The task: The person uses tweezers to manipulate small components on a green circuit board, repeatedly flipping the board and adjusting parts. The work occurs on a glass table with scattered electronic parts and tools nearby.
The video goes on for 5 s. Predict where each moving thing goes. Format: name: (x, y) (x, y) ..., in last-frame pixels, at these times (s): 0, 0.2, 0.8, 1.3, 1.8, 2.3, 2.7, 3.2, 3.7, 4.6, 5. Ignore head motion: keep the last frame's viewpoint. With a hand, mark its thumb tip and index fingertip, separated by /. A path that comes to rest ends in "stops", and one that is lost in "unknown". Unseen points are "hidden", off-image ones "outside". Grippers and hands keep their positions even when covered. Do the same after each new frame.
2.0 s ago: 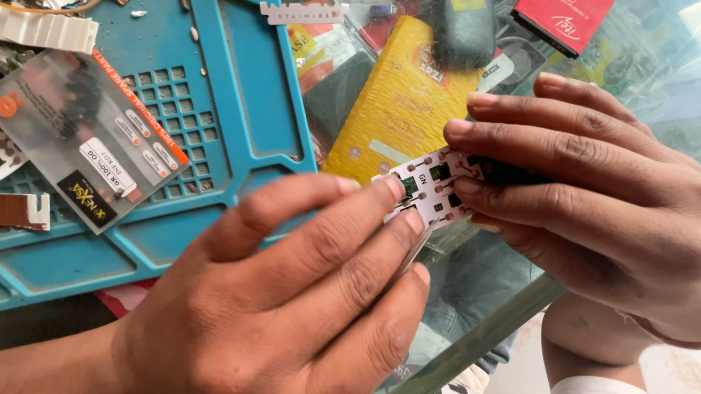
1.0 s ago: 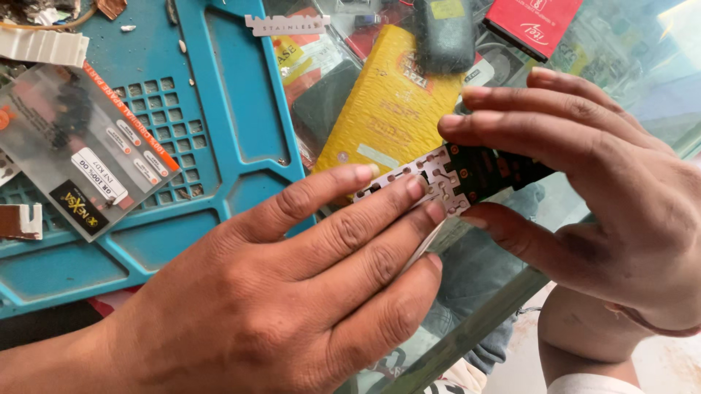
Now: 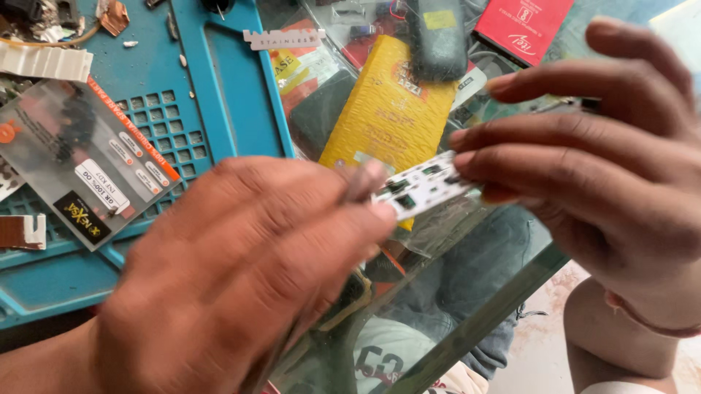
green phone circuit board: (455, 170) (469, 162) (458, 153) (452, 155) (465, 182) (470, 189) (457, 187) (463, 198) stops
metal tweezers: (301, 306) (294, 276) (361, 211) (367, 209) (351, 214) (363, 234) (364, 226) (364, 262) (326, 371) (314, 372) (307, 364)
left hand: (361, 243)/(379, 188) (351, 223)/(366, 161) (368, 276)/(386, 204) (358, 273)/(378, 211) (353, 285)/(384, 204) (389, 295)/(392, 230) (395, 288)/(386, 220) (358, 307)/(359, 272) (365, 340)/(370, 322) (366, 319)/(361, 301) (354, 318)/(360, 290)
right hand: (470, 191)/(462, 154) (475, 158)/(473, 121) (472, 198)/(474, 146) (466, 253)/(464, 178) (531, 192)/(554, 147) (459, 192)/(469, 172) (428, 201)/(424, 191) (397, 192)/(397, 182) (391, 189)/(391, 178) (382, 196)/(383, 183) (476, 345)/(458, 328)

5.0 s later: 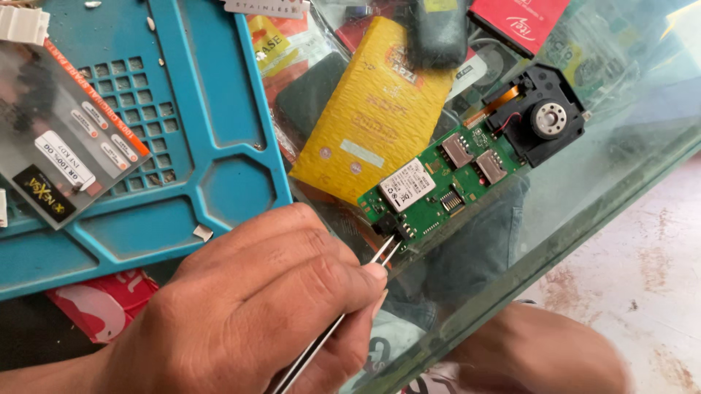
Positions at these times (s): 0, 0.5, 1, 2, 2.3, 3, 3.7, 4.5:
green phone circuit board: (471, 160) (468, 156) (460, 160) (451, 168) (453, 168) stops
metal tweezers: (320, 339) (324, 343) (321, 334) (303, 335) (304, 335) (289, 332) (290, 339) (294, 337)
left hand: (366, 297)/(380, 263) (379, 306)/(385, 274) (350, 287)/(350, 279) (343, 285)/(346, 267) (342, 291)/(343, 273) (350, 296)/(335, 284) (353, 304)/(342, 290) (354, 303)/(338, 294)
right hand: (468, 343)/(451, 325) (429, 382)/(428, 201) (426, 381)/(418, 205) (421, 334)/(415, 205) (421, 334)/(416, 205) (424, 325)/(417, 205) stops

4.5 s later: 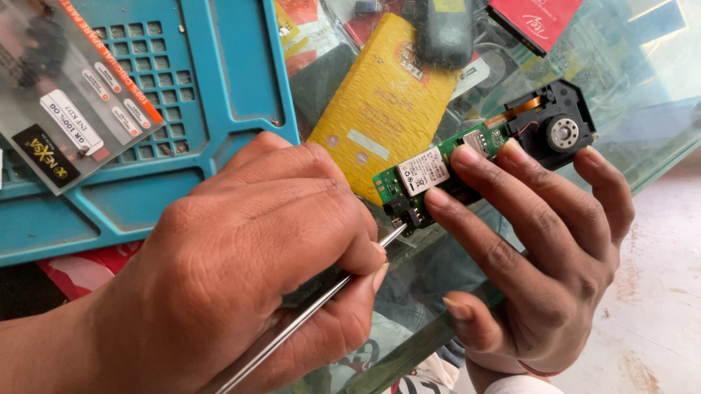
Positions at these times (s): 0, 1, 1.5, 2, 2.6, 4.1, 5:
green phone circuit board: (480, 150) (480, 149) (481, 150) (481, 151) (477, 150) (468, 151) (461, 154)
metal tweezers: (307, 314) (305, 315) (307, 315) (305, 313) (305, 310) (297, 319) (296, 340)
left hand: (367, 283)/(357, 269) (363, 280)/(367, 257) (359, 277)/(365, 258) (358, 272)/(361, 248) (357, 273)/(360, 250) (350, 279)/(340, 257) (332, 298)/(350, 262)
right hand: (448, 300)/(430, 189) (449, 304)/(431, 191) (446, 309)/(432, 192) (446, 302)/(432, 192) (444, 300)/(431, 193) (433, 302)/(426, 194) (426, 304)/(427, 197)

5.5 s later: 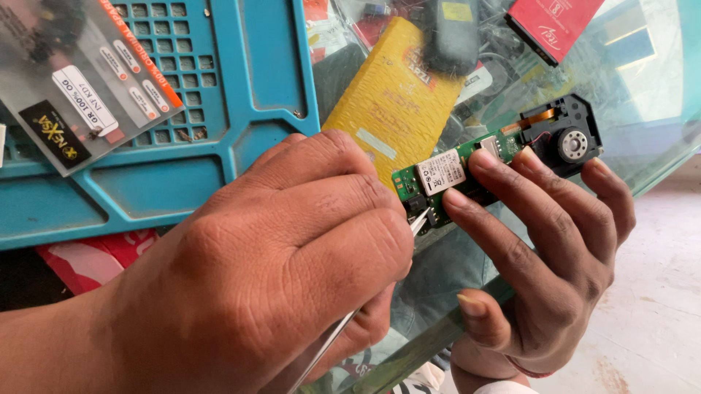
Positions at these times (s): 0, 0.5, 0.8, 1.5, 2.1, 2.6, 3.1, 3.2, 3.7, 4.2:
green phone circuit board: (494, 153) (494, 153) (494, 151) (498, 148) (497, 152) (500, 172) (500, 172) (500, 172) (514, 169) (494, 175)
metal tweezers: (342, 324) (337, 317) (310, 346) (408, 224) (412, 229) (281, 271) (397, 98) (425, 90) hidden hidden
left hand: (372, 296)/(408, 245) (389, 276)/(409, 233) (381, 309)/(412, 260) (381, 319)/(406, 259) (388, 265)/(405, 241) (340, 155)/(382, 117) (330, 157)/(406, 99) (370, 207)/(433, 137) (486, 271)/(522, 183) (457, 243)/(515, 190)
right hand: (470, 293)/(453, 193) (467, 292)/(449, 192) (468, 295)/(448, 190) (473, 284)/(447, 188) (477, 282)/(450, 185) (490, 308)/(479, 213) (475, 279)/(502, 246) (475, 281)/(501, 248) (524, 293)/(545, 248) (558, 211)/(611, 130)

